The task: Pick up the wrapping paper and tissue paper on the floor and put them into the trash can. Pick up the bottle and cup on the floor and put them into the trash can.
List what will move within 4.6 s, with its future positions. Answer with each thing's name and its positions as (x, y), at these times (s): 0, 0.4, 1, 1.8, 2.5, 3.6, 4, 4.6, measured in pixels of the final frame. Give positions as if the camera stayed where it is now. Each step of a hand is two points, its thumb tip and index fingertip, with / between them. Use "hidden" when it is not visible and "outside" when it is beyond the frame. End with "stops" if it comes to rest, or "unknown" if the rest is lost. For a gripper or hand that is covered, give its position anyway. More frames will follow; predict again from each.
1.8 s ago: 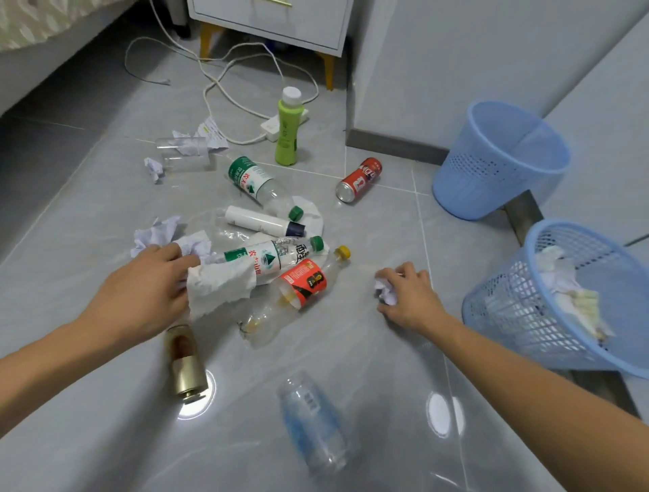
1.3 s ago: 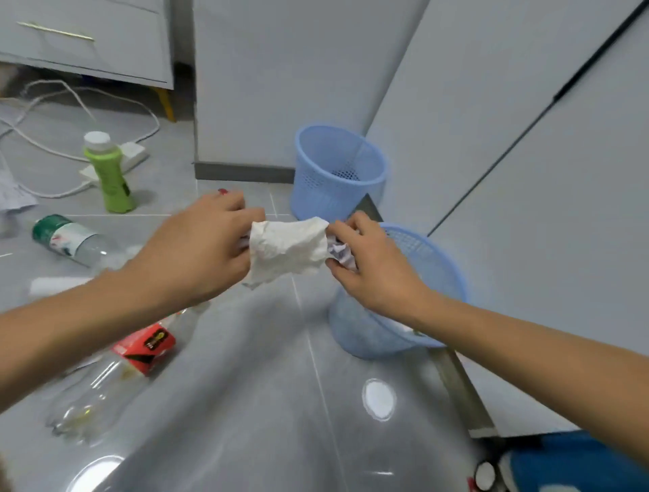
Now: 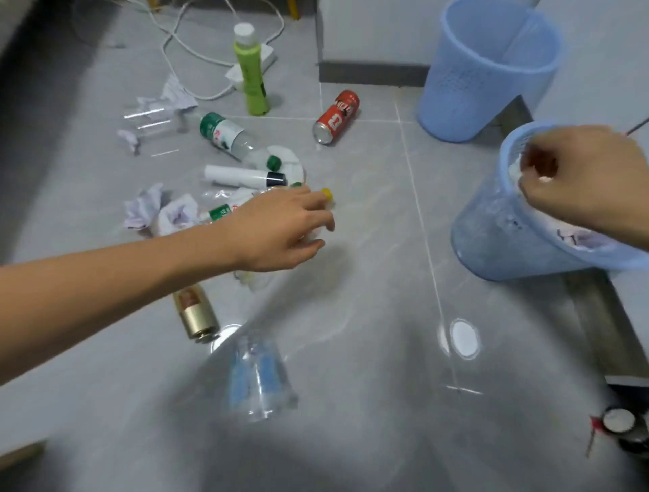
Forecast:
gold and brown cosmetic bottle: (195, 310) (197, 322) (198, 305) outside outside (491, 15) stops
clear plastic cup with blue print: (258, 379) (204, 381) (281, 330) hidden outside (470, 73) stops
green-capped water bottle with black lettering: (225, 211) (225, 211) (225, 211) (225, 211) (225, 211) (225, 211) (225, 211) (243, 211)
left hand: (321, 240)/(323, 231) (156, 332)/(188, 311) (198, 316)/(201, 296) unknown
right hand: (533, 173)/(535, 175) (213, 402)/(233, 338) (261, 320)/(286, 290) outside outside (496, 3)/outside (342, 121)/(328, 103) (324, 203)/(310, 195)

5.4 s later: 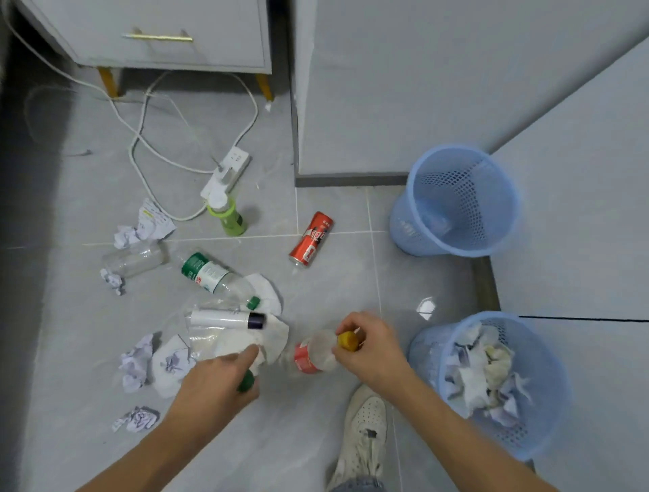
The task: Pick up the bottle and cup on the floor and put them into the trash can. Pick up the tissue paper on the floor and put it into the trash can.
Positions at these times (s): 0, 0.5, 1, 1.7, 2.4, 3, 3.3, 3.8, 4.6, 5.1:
red-label bottle with yellow cap: (317, 353) (537, 184) (462, 220) (453, 231) (448, 228) stops
green-capped water bottle with black lettering: (241, 377) (469, 182) (449, 198) (436, 214) (427, 202) stops
green-capped water bottle: (217, 279) (217, 279) (217, 279) (217, 279) (217, 279) (217, 279) (227, 275) (258, 268) (462, 168) (456, 193)
white bottle with dark cap: (228, 320) (228, 320) (228, 320) (228, 320) (228, 320) (218, 322) (228, 324) (301, 294) (524, 196) (493, 220)
left hand: (257, 391)/(250, 369) (501, 172)/(471, 167) (463, 192)/(462, 178) (444, 214)/(444, 197) (174, 382)/(171, 363) (144, 344)/(139, 317) (229, 294)/(243, 269) (273, 276)/(257, 243) (486, 167)/(482, 135) (460, 205)/(463, 168)
right hand: (338, 352)/(338, 341) (599, 192)/(623, 171) (489, 217)/(496, 212) (468, 228)/(485, 213) (247, 353)/(248, 327) (249, 338)/(239, 318) (245, 339)/(243, 324) (305, 306)/(317, 296) (525, 203)/(536, 193) (490, 215)/(491, 204)

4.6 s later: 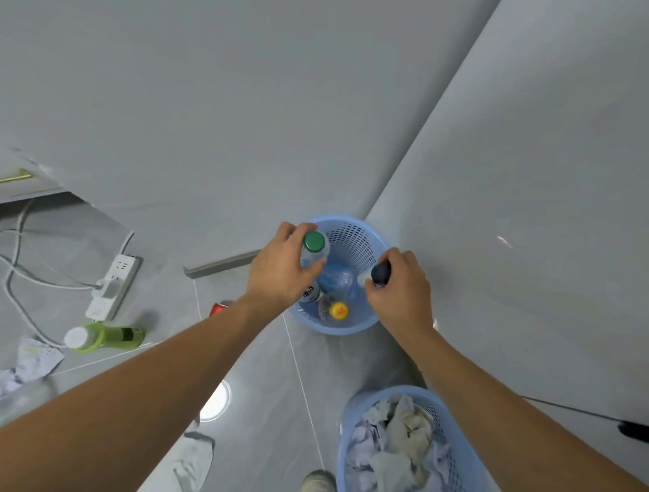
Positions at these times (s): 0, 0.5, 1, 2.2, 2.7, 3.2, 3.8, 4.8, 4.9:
green-capped water bottle: (314, 256) (328, 271) (345, 275) stops
white bottle with dark cap: (375, 275) (365, 294) (357, 310) stops
bunch of crumpled lavender-white paper and tissue: outside outside outside outside outside outside outside (375, 419) (378, 422)
white tissues with clear plastic wrapper: (185, 462) (185, 462) (185, 462) (171, 477) outside outside outside (397, 450) (399, 462)
left hand: (324, 260)/(315, 228) (319, 294)/(318, 253) outside/(123, 490) outside outside outside outside (378, 487)/(378, 435) outside/(381, 438)
right hand: (376, 282)/(383, 272) (353, 296)/(351, 285) (208, 491)/(194, 464) (155, 485)/(141, 471) outside outside outside (378, 465)/(384, 414) (381, 465)/(380, 435)

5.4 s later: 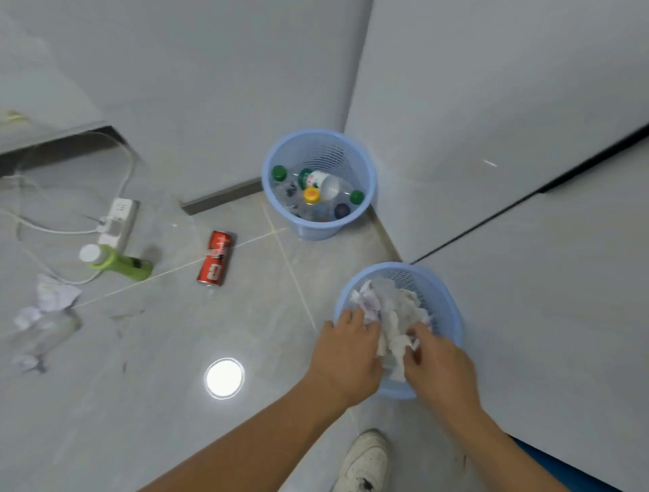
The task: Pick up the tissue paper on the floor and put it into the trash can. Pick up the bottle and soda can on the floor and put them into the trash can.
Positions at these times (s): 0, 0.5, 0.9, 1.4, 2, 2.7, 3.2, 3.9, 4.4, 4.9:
clear plastic jar: (48, 333) (48, 333) (48, 333) (48, 333) (48, 333) (48, 333) (48, 333) (48, 333) (48, 333) (97, 337)
small crumpled paper scrap: (29, 362) (29, 362) (23, 360) (16, 358) outside (31, 317) (373, 309) (339, 300) hidden hidden
crumpled wrapping paper with yellow mark: (51, 297) (51, 297) (51, 297) (36, 309) (22, 299) (198, 312) (420, 325) stops
left hand: (380, 355)/(372, 327) outside outside (13, 367)/outside outside (53, 323)/(55, 293) (377, 330)/(374, 308) (197, 362)/(197, 342) (33, 367)/(32, 352) (103, 348)/(78, 333)
right hand: (408, 350)/(410, 341) (118, 364)/(125, 351) outside (12, 321)/(26, 294) (25, 298)/(15, 293) (179, 327)/(180, 323) (422, 348)/(433, 331) (297, 347)/(300, 312) (141, 301)/(157, 286) (186, 274)/(217, 263)

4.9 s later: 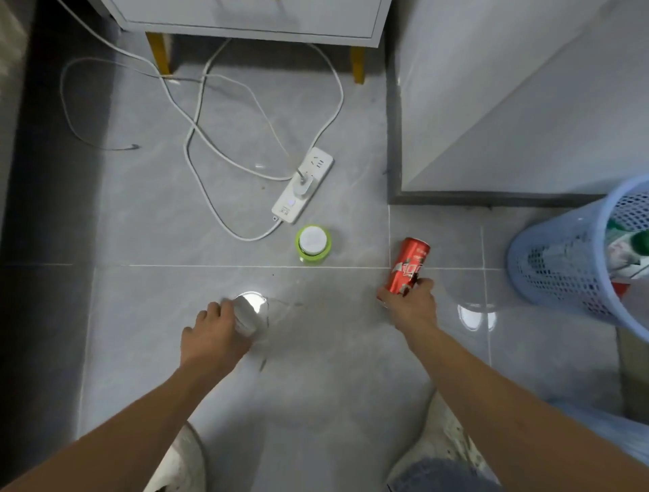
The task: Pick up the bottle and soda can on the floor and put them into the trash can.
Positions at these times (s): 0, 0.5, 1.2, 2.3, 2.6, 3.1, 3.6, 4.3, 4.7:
lime green bottle with white cap: (313, 243) (313, 243) (312, 240) outside outside outside outside hidden hidden
red cola can: (408, 267) (427, 274) (472, 277) outside outside outside outside outside outside
clear plastic jar: (244, 315) (308, 277) (305, 276) outside (641, 247) (634, 265) (622, 267) outside outside
left hand: (254, 338)/(228, 303) (341, 306)/(321, 244) (343, 306)/(330, 254) outside outside outside outside outside outside
right hand: (375, 288)/(409, 285) (395, 305)/(427, 302) (451, 311)/(474, 302) outside outside outside outside outside outside

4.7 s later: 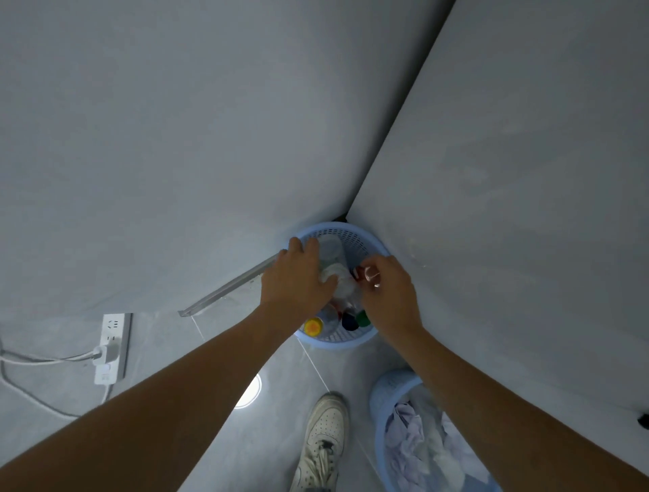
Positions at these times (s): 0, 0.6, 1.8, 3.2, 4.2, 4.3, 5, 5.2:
red soda can: hidden hidden outside outside (338, 294) (333, 294) stops
slim pink bottle: hidden outside outside outside (355, 256) (354, 252) (357, 246) (357, 246)
left hand: (336, 273)/(316, 248) outside outside outside (324, 301)/(342, 272) (323, 305)/(341, 275) (330, 299)/(343, 280) (335, 305)/(346, 270)
right hand: (370, 284)/(363, 273) (97, 466)/(76, 449) outside outside (362, 258)/(364, 263) (359, 255)/(361, 259) (363, 269)/(360, 272) (365, 284)/(365, 282)

